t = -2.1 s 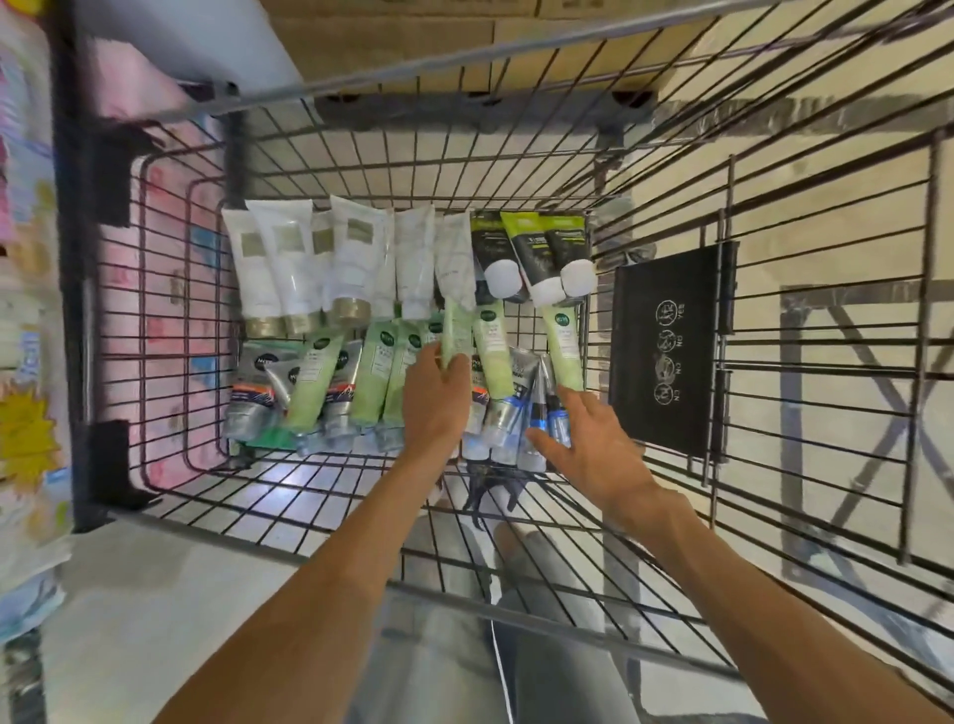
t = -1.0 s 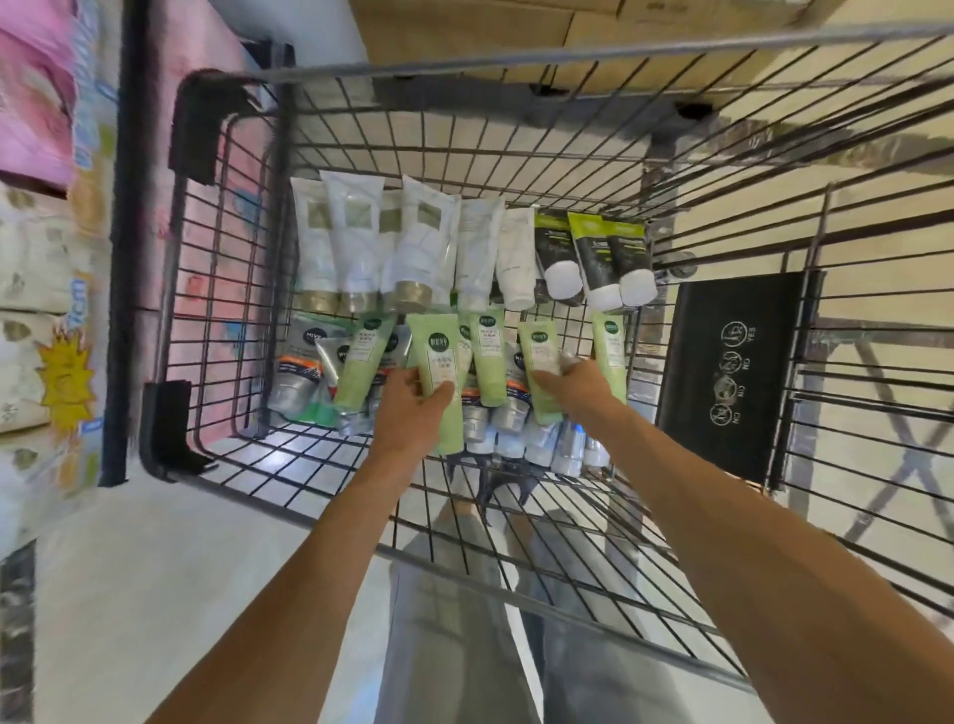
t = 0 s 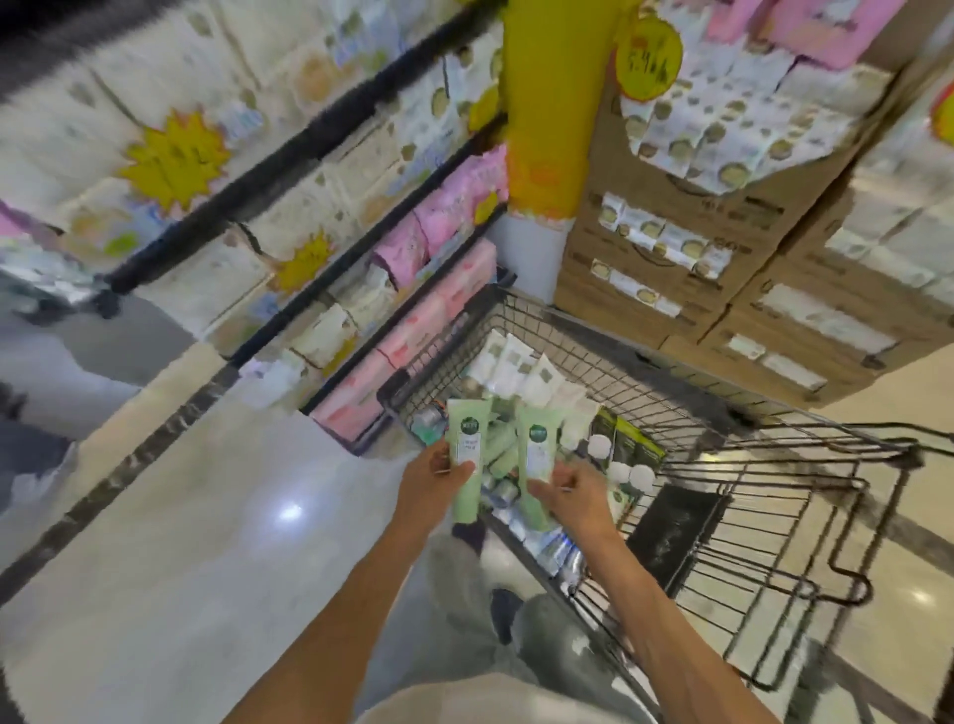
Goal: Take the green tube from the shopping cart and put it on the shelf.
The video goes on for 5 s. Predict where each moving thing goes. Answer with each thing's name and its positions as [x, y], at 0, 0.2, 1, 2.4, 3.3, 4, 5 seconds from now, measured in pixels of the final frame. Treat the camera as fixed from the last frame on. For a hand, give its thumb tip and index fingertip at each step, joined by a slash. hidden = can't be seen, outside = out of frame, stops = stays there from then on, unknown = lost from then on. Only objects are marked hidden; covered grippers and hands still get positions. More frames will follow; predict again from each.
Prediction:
light green tube: [467, 455] [402, 508] outside hidden hidden hidden hidden
light green tube: [535, 463] [472, 486] outside hidden hidden hidden hidden
left hand: [475, 464]/[470, 455] [411, 513]/[399, 505] outside unknown
right hand: [526, 484]/[555, 485] [472, 507]/[491, 505] outside unknown

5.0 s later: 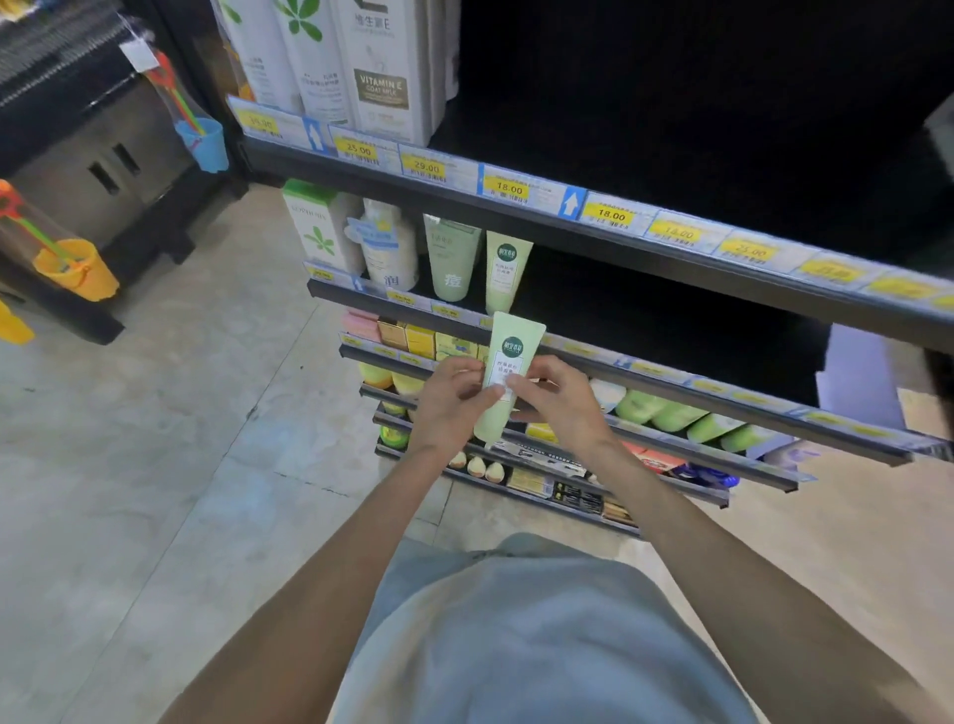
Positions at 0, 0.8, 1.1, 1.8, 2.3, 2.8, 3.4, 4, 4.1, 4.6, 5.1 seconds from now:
light green tube: [505, 373] [573, 286] [566, 268] [558, 250] [558, 246] [556, 244] [563, 255] [563, 255] [563, 255] hidden hidden
left hand: [500, 389]/[482, 370] [481, 372]/[492, 319] [481, 376]/[488, 314] [481, 377]/[487, 317] [486, 376]/[488, 319] [487, 376]/[488, 319] [500, 399]/[497, 339] [601, 607]/[586, 530] [647, 660]/[638, 579] outside outside
right hand: [509, 378]/[512, 371] [567, 302]/[584, 279] [567, 281]/[575, 266] [567, 252]/[574, 245] [565, 268]/[568, 256] [553, 260]/[565, 253] [561, 300]/[591, 266] [665, 621]/[719, 544] [706, 694]/[767, 612] outside outside

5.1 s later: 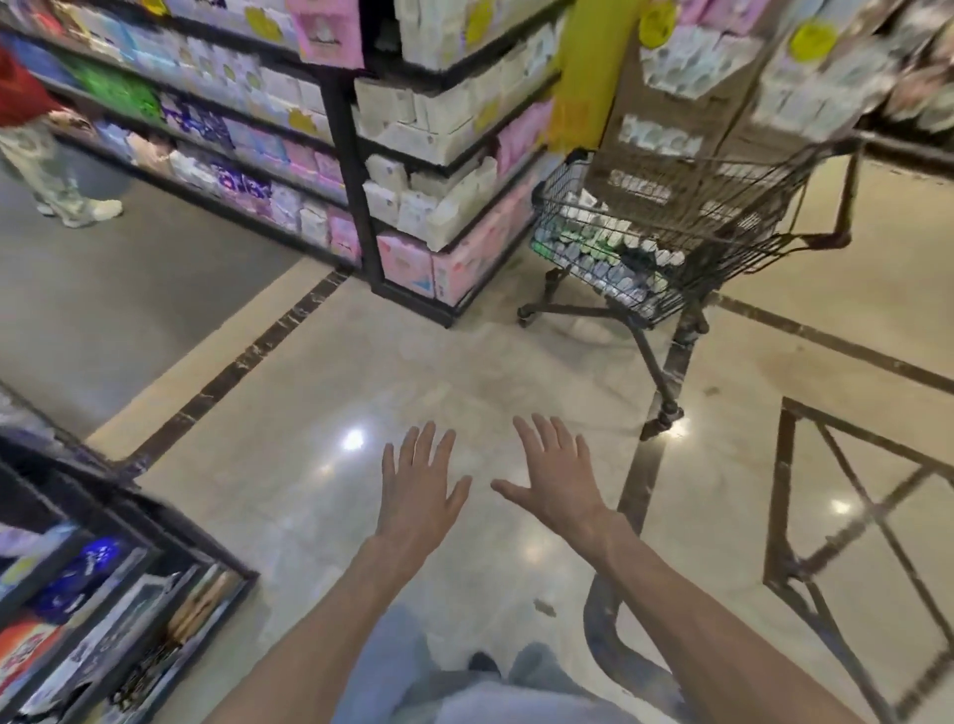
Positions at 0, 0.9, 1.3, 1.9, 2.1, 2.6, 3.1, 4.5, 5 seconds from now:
light green tube: hidden hidden [614, 256] [614, 256] [614, 256] [618, 251] [620, 263] [630, 216] [650, 178]
light green tube: hidden hidden [659, 283] [659, 283] [659, 283] [659, 283] [660, 281] [666, 246] [679, 201]
left hand: [467, 474]/[448, 444] [592, 248]/[591, 231] [637, 205]/[636, 188] [645, 198]/[638, 195] [639, 217]/[629, 214] [627, 253]/[616, 247] [626, 261]/[616, 256] [634, 212]/[628, 210] [655, 178]/[648, 174]
right hand: [493, 476]/[520, 414] [611, 255]/[646, 238] [662, 203]/[687, 197] [676, 202]/[696, 203] [670, 216]/[689, 219] [653, 258]/[669, 263] [650, 268]/[664, 273] [666, 228]/[672, 232] [684, 187]/[695, 189]

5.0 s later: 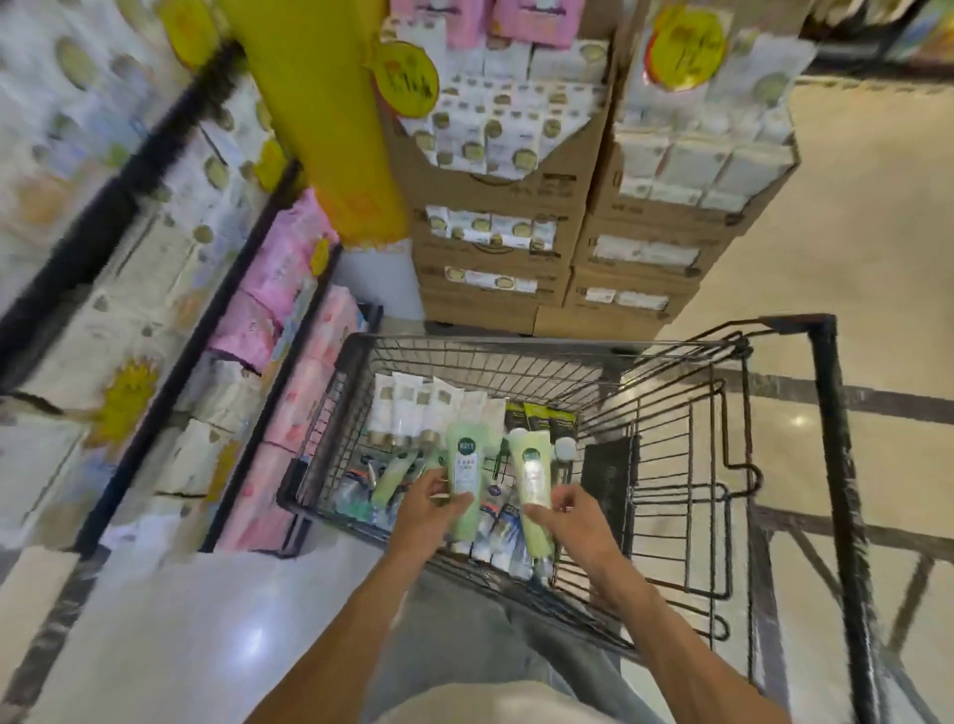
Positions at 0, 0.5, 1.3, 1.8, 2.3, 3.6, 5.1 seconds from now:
light green tube: [465, 478] [330, 660] outside hidden hidden hidden hidden
light green tube: [532, 487] [402, 571] outside hidden hidden hidden hidden
left hand: [471, 497]/[458, 477] [351, 679]/[325, 676] outside unknown
right hand: [528, 512]/[550, 511] [405, 625]/[427, 597] outside unknown

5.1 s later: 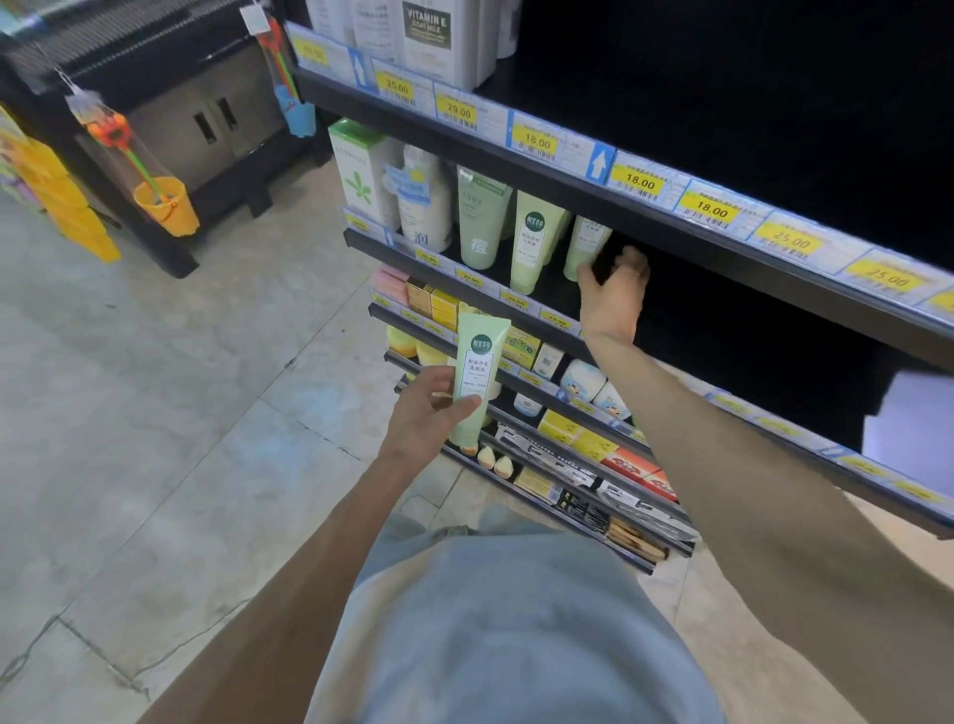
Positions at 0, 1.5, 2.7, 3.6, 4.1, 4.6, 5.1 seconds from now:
light green tube: [475, 376] [576, 261] [576, 262] [577, 264] [577, 264] [577, 264] hidden
left hand: [475, 395]/[462, 374] [494, 355]/[491, 312] [510, 167]/[516, 99] [511, 210]/[510, 119] [522, 495]/[539, 428] outside outside
right hand: [581, 268]/[616, 255] [576, 277]/[588, 258] [563, 294]/[575, 279] [568, 323]/[619, 283] [576, 528]/[651, 483] outside outside

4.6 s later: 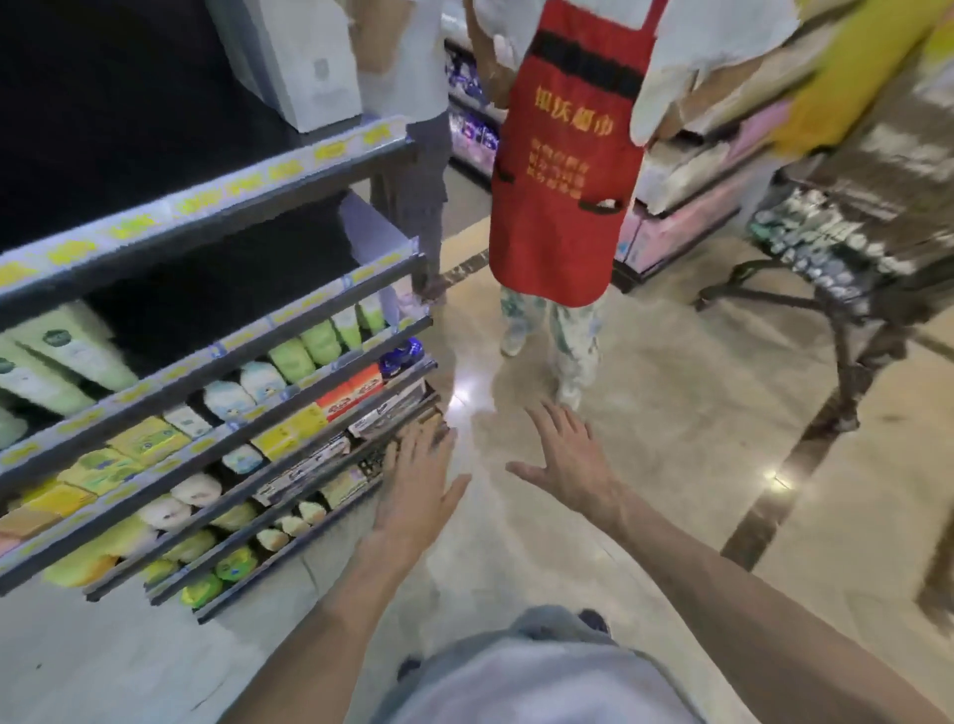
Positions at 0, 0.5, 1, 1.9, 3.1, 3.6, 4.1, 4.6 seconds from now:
light green tube: hidden hidden hidden hidden [802, 247] [802, 247] [799, 240] [784, 229]
left hand: [467, 471]/[451, 427] [744, 449]/[735, 412] [892, 377]/[871, 361] outside [859, 192]/[849, 190] [823, 236]/[808, 231] [814, 226]/[804, 227] [800, 214]/[789, 216]
right hand: [509, 463]/[532, 407] [787, 458]/[821, 421] [924, 406]/outside outside [903, 191]/[915, 195] [851, 232]/[858, 239] [841, 236]/[843, 244] [818, 242]/[821, 249]

